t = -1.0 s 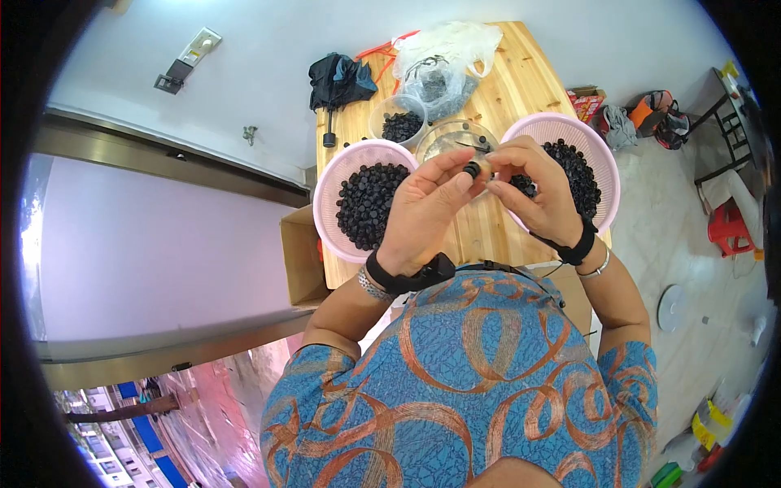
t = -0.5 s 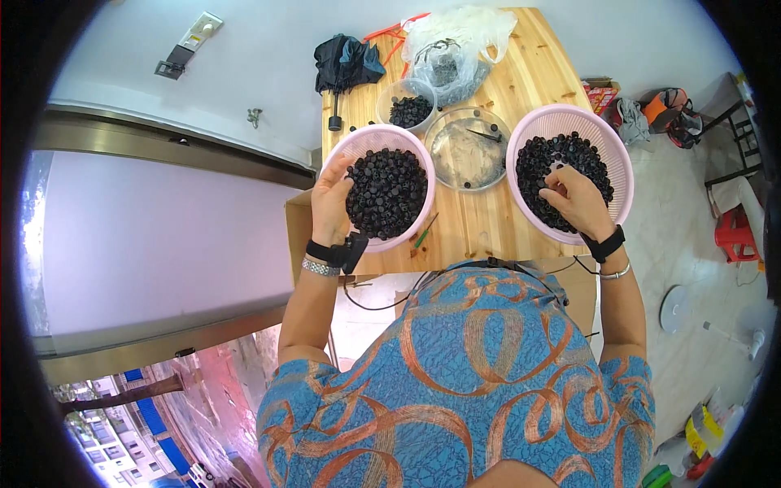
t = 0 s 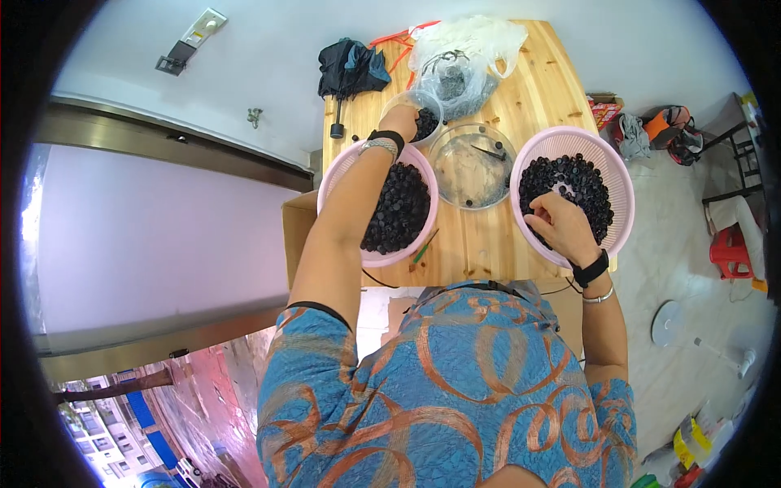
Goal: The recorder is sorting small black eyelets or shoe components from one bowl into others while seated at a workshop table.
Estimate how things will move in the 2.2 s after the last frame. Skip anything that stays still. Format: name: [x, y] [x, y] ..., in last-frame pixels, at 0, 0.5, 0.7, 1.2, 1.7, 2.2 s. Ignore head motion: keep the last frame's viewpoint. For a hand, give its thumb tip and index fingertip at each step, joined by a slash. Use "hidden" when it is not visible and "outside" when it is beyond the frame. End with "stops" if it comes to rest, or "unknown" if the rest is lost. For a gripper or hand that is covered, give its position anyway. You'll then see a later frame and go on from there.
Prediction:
small black round cap: hidden hidden hidden hidden [413, 174] [408, 194]
left hand: [409, 120]/[415, 116] [414, 120]/[417, 120] [419, 119]/[423, 117] [414, 114]/[415, 109] [410, 183]/[411, 165] [411, 208]/[404, 186]
right hand: [532, 219]/[539, 211] [561, 214]/[568, 211] [570, 203]/[575, 201] [528, 164]/[529, 163] [489, 176]/[493, 176] [486, 169]/[485, 166]

